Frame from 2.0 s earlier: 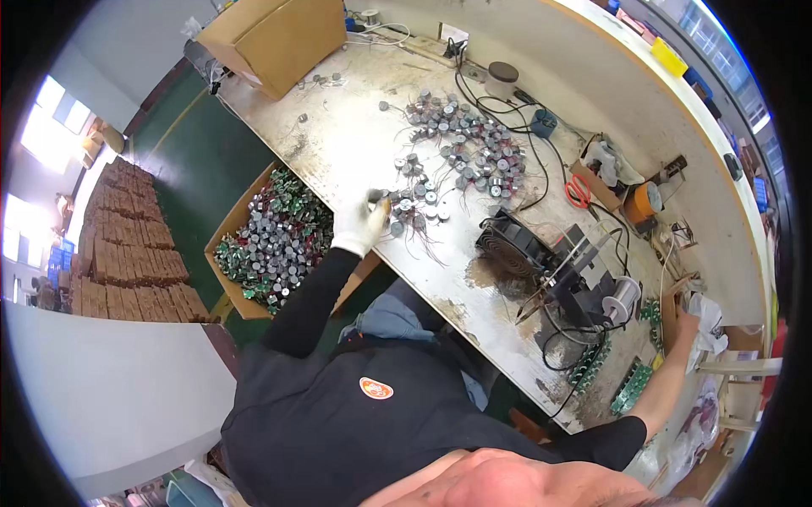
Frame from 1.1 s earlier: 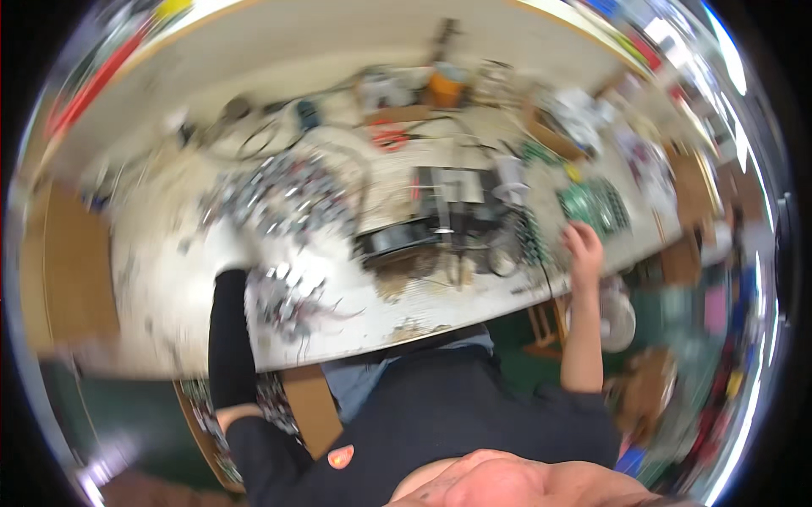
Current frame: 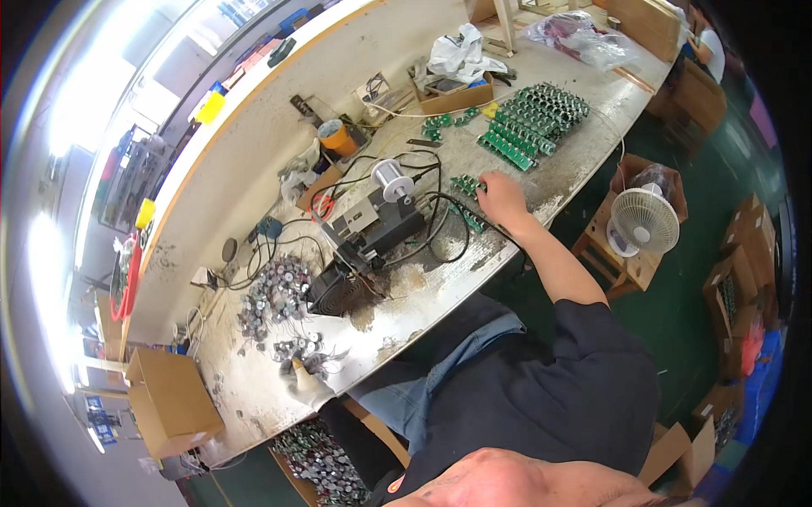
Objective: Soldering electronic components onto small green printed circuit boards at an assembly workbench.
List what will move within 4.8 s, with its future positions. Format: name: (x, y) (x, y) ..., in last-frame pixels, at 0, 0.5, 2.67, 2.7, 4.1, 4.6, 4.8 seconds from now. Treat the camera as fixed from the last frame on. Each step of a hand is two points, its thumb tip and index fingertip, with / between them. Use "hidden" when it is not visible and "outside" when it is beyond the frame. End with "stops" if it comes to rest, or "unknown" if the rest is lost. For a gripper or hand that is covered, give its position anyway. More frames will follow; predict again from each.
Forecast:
green circuit board strip: (469, 189) (466, 188) (412, 319) (413, 320) (414, 323) (414, 323) (420, 319)
left hand: (293, 359)/(290, 356) (300, 365)/(304, 359) (398, 311)/(405, 312) (398, 310)/(404, 312) (397, 308)/(404, 308) (395, 309)/(402, 309) (400, 305)/(402, 302)
right hand: (475, 191)/(483, 184) (477, 198)/(485, 184) (422, 310)/(417, 292) (422, 310)/(416, 292) (424, 312)/(418, 292) (424, 314)/(418, 292) (429, 320)/(424, 285)

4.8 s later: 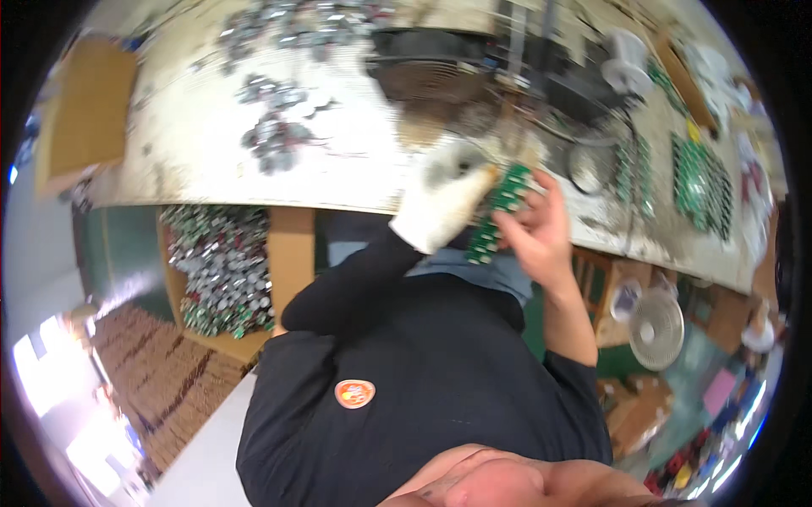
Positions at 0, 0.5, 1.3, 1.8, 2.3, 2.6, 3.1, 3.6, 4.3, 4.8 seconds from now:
green circuit board strip: (500, 213) (516, 200) (509, 196) (501, 201) (502, 201) (502, 201) (500, 201) (500, 207) (501, 206) (504, 196)
left hand: (491, 171)/(489, 165) (304, 169)/(305, 148) (406, 178)/(405, 165) (475, 187)/(472, 179) (483, 179)/(481, 187) (482, 178)/(478, 181) (481, 177)/(480, 185) (488, 173)/(485, 180) (487, 170)/(484, 181) (440, 188)/(433, 142)
right hand: (499, 216)/(525, 173) (520, 196)/(540, 159) (509, 207)/(533, 157) (506, 212)/(524, 159) unknown

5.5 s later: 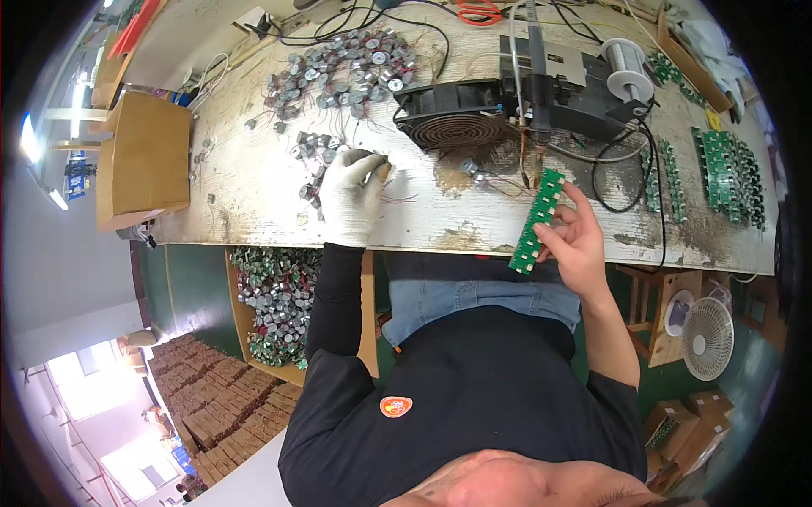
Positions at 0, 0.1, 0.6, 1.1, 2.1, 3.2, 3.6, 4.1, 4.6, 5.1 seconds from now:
green circuit board strip: (537, 221) (537, 221) (536, 220) (535, 222) (537, 215) (539, 216) (538, 218) (537, 221) (537, 223) (545, 243)
left hand: (386, 171)/(383, 160) (394, 170)/(390, 160) (482, 216)/(479, 212) (514, 210)/(514, 214) (515, 200)/(518, 202) (518, 203)/(520, 207) (517, 208)/(518, 213) (518, 206)/(520, 211) (515, 210)/(517, 214) (493, 198)/(492, 181)
right hand: (541, 227)/(558, 182) (541, 229)/(557, 184) (535, 241)/(557, 182) (533, 246)/(550, 188) (534, 238)/(556, 182) (536, 239)/(555, 185) unknown

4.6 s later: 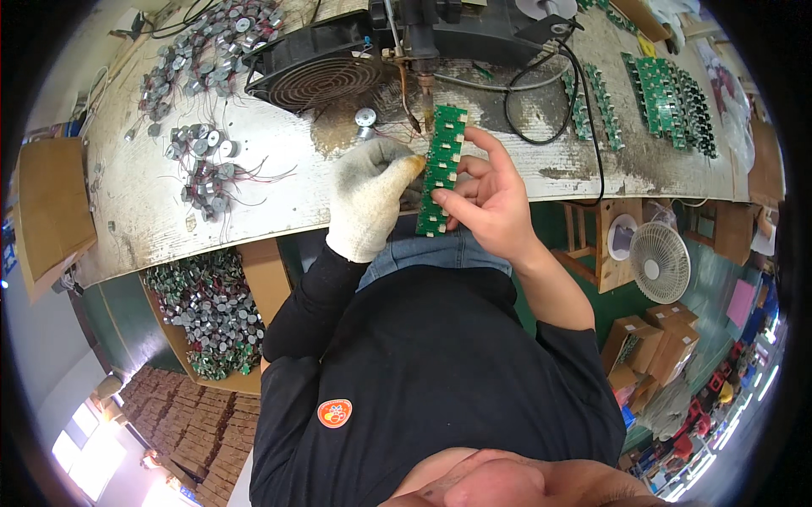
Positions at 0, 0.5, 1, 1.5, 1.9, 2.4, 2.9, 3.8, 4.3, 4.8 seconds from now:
green circuit board strip: (441, 171) (457, 192) (450, 195) (449, 193) (443, 193) (461, 167) (455, 170) (446, 158) (447, 146) (448, 141)
left hand: (413, 161)/(416, 165) (384, 153)/(378, 133) (376, 138)/(369, 119) (367, 147)/(357, 127) (327, 149)/(305, 130) (252, 202)/(247, 182) (289, 186)/(288, 176) (413, 163)/(414, 169) (413, 160)/(406, 167) (413, 152)/(405, 161)
right hand: (443, 196)/(458, 133) (456, 214)/(473, 154) (450, 219)/(468, 158) (450, 215)/(464, 156) (446, 214)/(460, 156) (459, 182)/(469, 132) (457, 188)/(467, 137) (448, 188)/(459, 126) (445, 181)/(463, 121) (446, 175)/(466, 115)

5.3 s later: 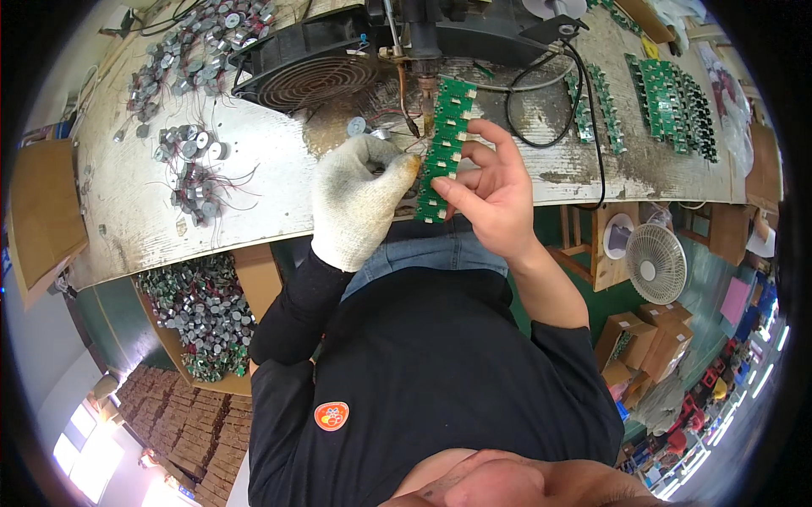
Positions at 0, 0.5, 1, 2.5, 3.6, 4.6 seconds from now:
green circuit board strip: (445, 150) (445, 152) (447, 150) (461, 125) (450, 135) (445, 133)
left hand: (410, 160)/(400, 168) (409, 162)/(406, 169) (409, 156)/(408, 164) (202, 177)/(192, 170) (398, 172)/(398, 175) (405, 172)/(407, 176)
right hand: (442, 184)/(464, 122) (443, 185)/(463, 123) (444, 184)/(464, 122) (456, 163)/(471, 109) (451, 188)/(465, 122) (444, 187)/(458, 117)

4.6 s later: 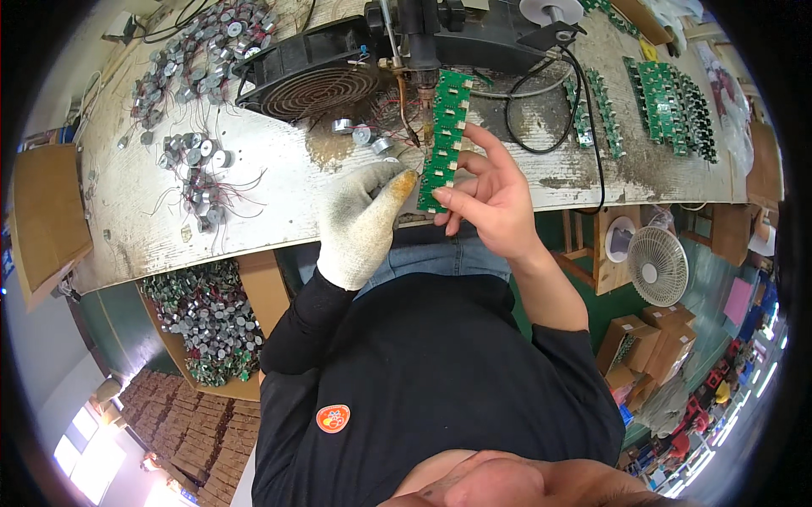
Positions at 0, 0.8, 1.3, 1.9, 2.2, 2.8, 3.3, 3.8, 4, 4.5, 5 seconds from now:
green circuit board strip: (445, 141) (451, 133) (448, 135) (450, 132) (449, 139) (449, 142) (450, 137) (447, 137) (466, 127) stops
left hand: (406, 180)/(409, 184) (408, 174)/(406, 178) (408, 172)/(404, 179) (409, 167)/(408, 176) (407, 172)/(406, 181) (409, 163)/(407, 173) (409, 161)/(402, 170) (408, 167)/(397, 165) (384, 198)/(362, 147) (189, 196)/(172, 186) (177, 137)/(182, 127)
right hand: (444, 195)/(458, 124) (447, 189)/(464, 119) (445, 191)/(462, 120) (448, 188)/(464, 118) (446, 193)/(462, 124) (445, 196)/(462, 126) (445, 195)/(463, 123) (441, 193)/(459, 122) (457, 178)/(477, 118) (456, 168)/(475, 111) (460, 170)/(478, 115)

